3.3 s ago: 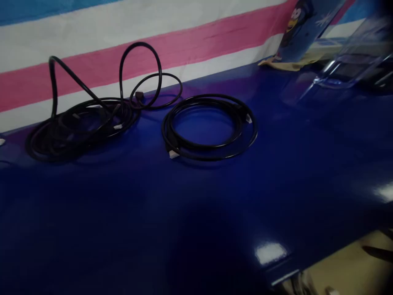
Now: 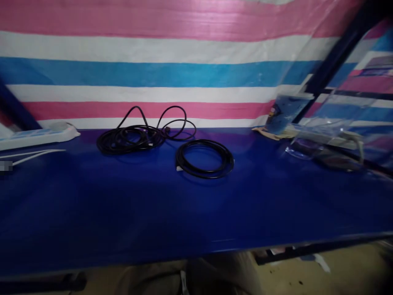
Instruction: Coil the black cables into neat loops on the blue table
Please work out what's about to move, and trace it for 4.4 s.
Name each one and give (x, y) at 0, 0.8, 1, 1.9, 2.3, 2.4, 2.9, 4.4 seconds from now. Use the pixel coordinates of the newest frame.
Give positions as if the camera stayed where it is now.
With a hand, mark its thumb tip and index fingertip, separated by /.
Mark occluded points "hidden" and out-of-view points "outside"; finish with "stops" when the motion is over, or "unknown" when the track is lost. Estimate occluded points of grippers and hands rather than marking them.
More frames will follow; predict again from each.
black HDMI cable: (204, 159) (204, 159) (213, 154) (260, 143) stops
black HDMI cable: (163, 127) (163, 127) (163, 127) (197, 121) (186, 148) (184, 150) (192, 145) (149, 103)

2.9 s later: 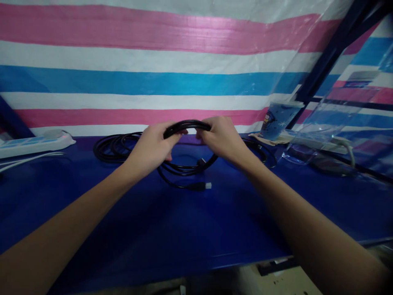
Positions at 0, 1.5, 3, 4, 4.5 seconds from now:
black HDMI cable: (187, 152) (145, 112) (183, 147) (185, 153) (189, 159)
left hand: (181, 136)/(186, 131) (124, 117)/(121, 112) (144, 119)/(151, 121) (171, 129)/(166, 136) (180, 135)/(176, 147)
right hand: (195, 126)/(196, 134) (176, 134)/(174, 125) (201, 125)/(199, 117) (197, 146)/(196, 147) (202, 141)/(197, 127)

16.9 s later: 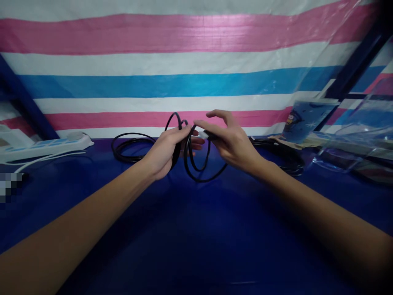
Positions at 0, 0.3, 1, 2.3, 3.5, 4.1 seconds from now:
black HDMI cable: (195, 149) (204, 151) (208, 133) (200, 150) (202, 148) (211, 147)
left hand: (194, 123)/(199, 133) (204, 123)/(207, 149) (180, 117)/(177, 126) (208, 134)/(189, 150) (199, 142)/(173, 158) (201, 139)/(177, 157)
right hand: (215, 135)/(196, 120) (213, 129)/(205, 112) unknown

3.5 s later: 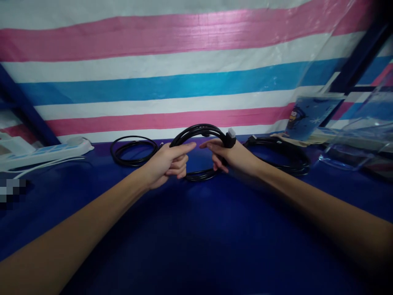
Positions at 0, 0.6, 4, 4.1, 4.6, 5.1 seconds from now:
black HDMI cable: (200, 152) (209, 151) (291, 155) stops
black HDMI cable: (134, 151) (134, 151) (188, 122) (182, 129) (175, 129) (189, 163)
left hand: (197, 144)/(171, 163) (199, 142)/(175, 161) (137, 150)/(163, 158) (151, 120)/(176, 132) (192, 131)/(201, 137) (247, 188)/(270, 220)
right hand: (208, 143)/(202, 148) (211, 142)/(209, 143) (189, 122)/(182, 127) (175, 143)/(171, 140) (203, 149)/(194, 152) (196, 146)/(194, 153)

